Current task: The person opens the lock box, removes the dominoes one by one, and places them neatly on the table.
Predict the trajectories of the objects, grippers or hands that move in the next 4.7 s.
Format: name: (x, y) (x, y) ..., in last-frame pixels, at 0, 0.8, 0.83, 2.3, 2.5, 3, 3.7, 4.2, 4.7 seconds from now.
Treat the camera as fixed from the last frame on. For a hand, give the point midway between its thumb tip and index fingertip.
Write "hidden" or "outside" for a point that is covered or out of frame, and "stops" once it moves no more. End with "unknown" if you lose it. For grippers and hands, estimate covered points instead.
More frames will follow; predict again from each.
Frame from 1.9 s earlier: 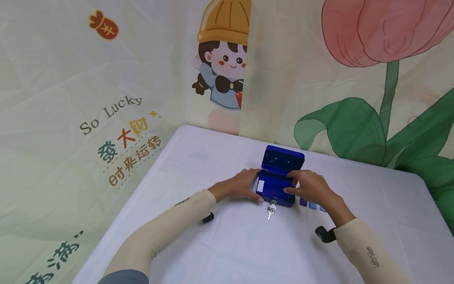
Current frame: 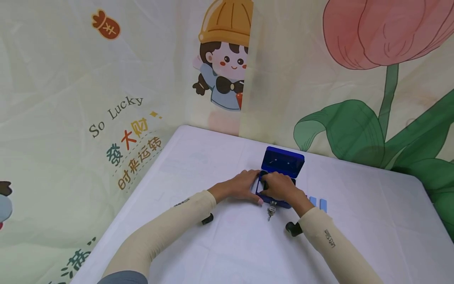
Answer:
white domino: (260, 186) (265, 185) (265, 185) (299, 189) (304, 192) (323, 200) (334, 210) stops
right hand: (248, 187) (253, 186) (253, 186) (283, 191) (289, 193) (308, 202) (320, 211) (318, 211) (316, 209)

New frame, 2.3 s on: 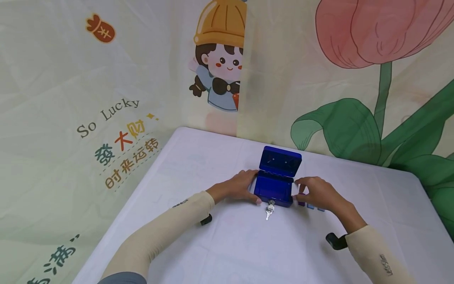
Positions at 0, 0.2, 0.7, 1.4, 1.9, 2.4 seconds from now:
white domino: (297, 189) (302, 191) (321, 199) (333, 209) stops
right hand: (281, 191) (287, 193) (306, 201) (319, 210) (317, 209) (314, 208)

